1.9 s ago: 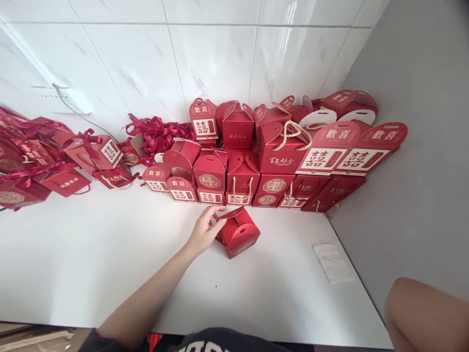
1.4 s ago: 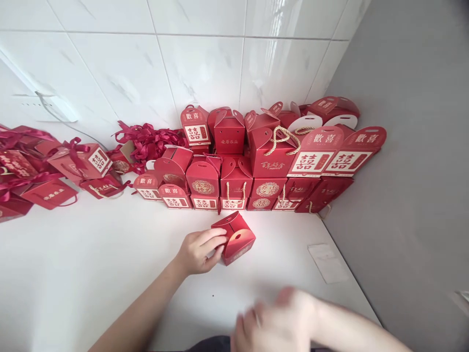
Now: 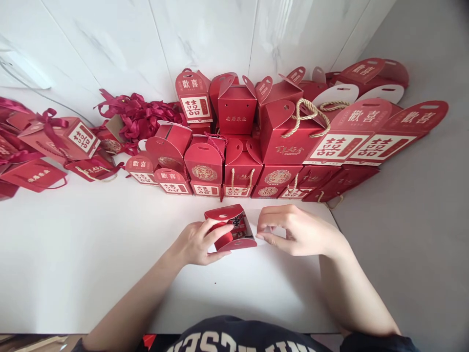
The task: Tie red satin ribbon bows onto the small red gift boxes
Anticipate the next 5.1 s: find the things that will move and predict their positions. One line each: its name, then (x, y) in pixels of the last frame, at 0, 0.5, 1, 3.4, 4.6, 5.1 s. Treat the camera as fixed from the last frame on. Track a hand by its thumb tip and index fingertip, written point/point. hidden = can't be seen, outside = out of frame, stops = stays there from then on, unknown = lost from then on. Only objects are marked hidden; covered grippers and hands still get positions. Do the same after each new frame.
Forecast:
small red gift box: (232, 229) (243, 227) (249, 231) (248, 231) (249, 226) (249, 226)
red satin ribbon: hidden hidden hidden (134, 160) (252, 229) (262, 236)
left hand: (228, 250)/(231, 226) (229, 244)/(229, 218) (230, 248)/(234, 253) (173, 179)/(181, 187) (242, 248)/(254, 232) (260, 256)/(260, 250)
right hand: (262, 235)/(265, 239) (264, 234)/(270, 247) (274, 230)/(261, 199) (249, 229)/(235, 212) (265, 226)/(262, 220) (261, 219)/(257, 216)

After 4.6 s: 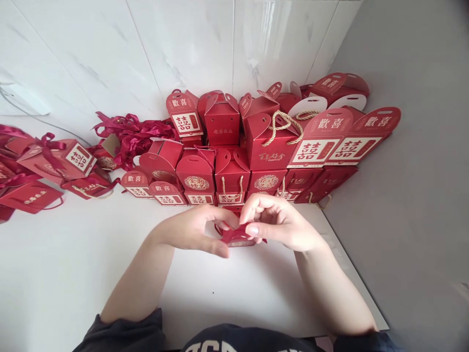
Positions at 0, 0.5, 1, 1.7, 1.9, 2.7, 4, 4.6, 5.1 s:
red satin ribbon: (239, 234) (248, 239) (225, 204) (256, 220) (254, 228) (233, 217) (257, 221) (252, 207) (236, 221)
left hand: (231, 253)/(243, 237) (247, 259)/(249, 253) (217, 218)/(229, 212) (236, 220)/(237, 233) (243, 243)/(253, 245) (219, 222)/(242, 232) (247, 246)/(242, 262) (202, 211)/(197, 231) (240, 233)/(240, 230)
right hand: (248, 230)/(247, 225) (246, 224)/(243, 221) (247, 206)/(239, 215) (259, 233)/(240, 247) (261, 226)/(238, 238) (245, 226)/(251, 233) (252, 217)/(240, 217) (333, 204)/(327, 206) (249, 224)/(232, 216)

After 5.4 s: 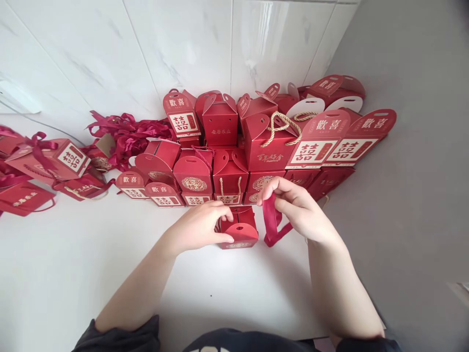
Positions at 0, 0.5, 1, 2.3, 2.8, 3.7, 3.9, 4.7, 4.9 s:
small red gift box: (238, 229) (227, 246) (231, 249) (229, 234) (229, 234) (216, 227) (216, 227) (220, 228) (220, 228)
red satin ribbon: (272, 223) (270, 234) (265, 244) (264, 243) (264, 244) (249, 242) (249, 245) (245, 240) (245, 239)
left hand: (233, 235)/(230, 226) (214, 216)/(225, 225) (231, 244)/(232, 239) (232, 224)/(238, 223) (233, 226)/(237, 225) (216, 198)/(217, 202) (214, 192)/(216, 195) (210, 214)/(208, 218) (208, 214)/(208, 217)
right hand: (272, 201)/(264, 202) (260, 225)/(261, 228) (267, 235)/(263, 243) (251, 226)/(252, 238) (249, 225)/(251, 237) (232, 214)/(235, 225) (232, 218)/(224, 220) (227, 222)/(223, 227) (226, 224)/(221, 227)

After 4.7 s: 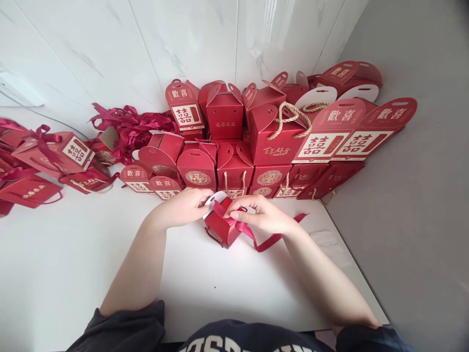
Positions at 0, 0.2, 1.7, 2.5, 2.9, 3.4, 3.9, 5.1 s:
red satin ribbon: (249, 234) (249, 233) (247, 230) (239, 222) (236, 219) (235, 218) (227, 216) (225, 213)
left hand: (214, 208)/(212, 211) (212, 208)/(212, 211) (218, 196)/(215, 205) (154, 192)/(150, 196) (219, 220)/(211, 213) (215, 214)/(202, 221) (209, 209)/(208, 207) (219, 207)/(211, 213)
right hand: (231, 216)/(226, 221) (230, 218)/(225, 221) (231, 213)/(227, 220) (250, 207)/(254, 216) (248, 229)/(253, 234) (240, 222)/(243, 220) (241, 219)/(249, 226) (240, 217)/(248, 225)

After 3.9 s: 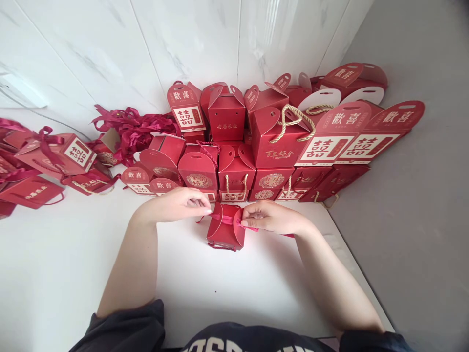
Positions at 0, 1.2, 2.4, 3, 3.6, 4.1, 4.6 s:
small red gift box: (226, 228) (226, 227) (230, 238) (232, 247) (233, 248) (234, 249) (232, 254)
red satin ribbon: (229, 219) (226, 217) (232, 220) (239, 190) (239, 187) (242, 184) (243, 185)
left hand: (210, 212)/(210, 210) (220, 210)/(212, 216) (199, 202)/(206, 215) (235, 168)/(229, 156) (247, 158)/(240, 146) (254, 157)/(254, 150) (257, 158)/(255, 159)
right hand: (243, 223)/(251, 230) (242, 221)/(249, 229) (267, 184)/(283, 187) (257, 171)/(273, 141) (248, 172)/(261, 146) (253, 167)/(266, 145) (259, 162)/(264, 167)

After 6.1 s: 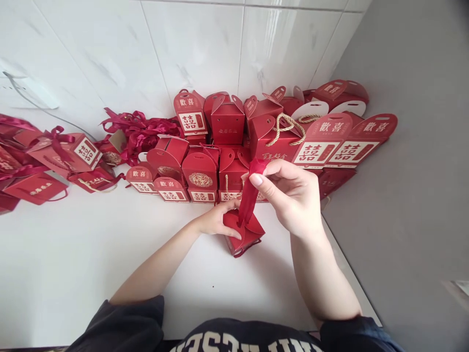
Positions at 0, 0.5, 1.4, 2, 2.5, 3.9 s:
small red gift box: (244, 233) (246, 233) (245, 241) stops
red satin ribbon: (249, 194) (250, 198) (256, 201) (260, 203) (260, 200) (255, 224)
left hand: (241, 240)/(249, 213) (244, 233)/(249, 228) (241, 244)/(250, 236) (246, 235)/(250, 236) (249, 240)/(250, 239) (251, 230)/(249, 237)
right hand: (253, 177)/(257, 183) (257, 176)/(262, 182) (265, 179)/(270, 188) (268, 182)/(273, 191) (276, 175)/(276, 182) (265, 234)/(253, 228)

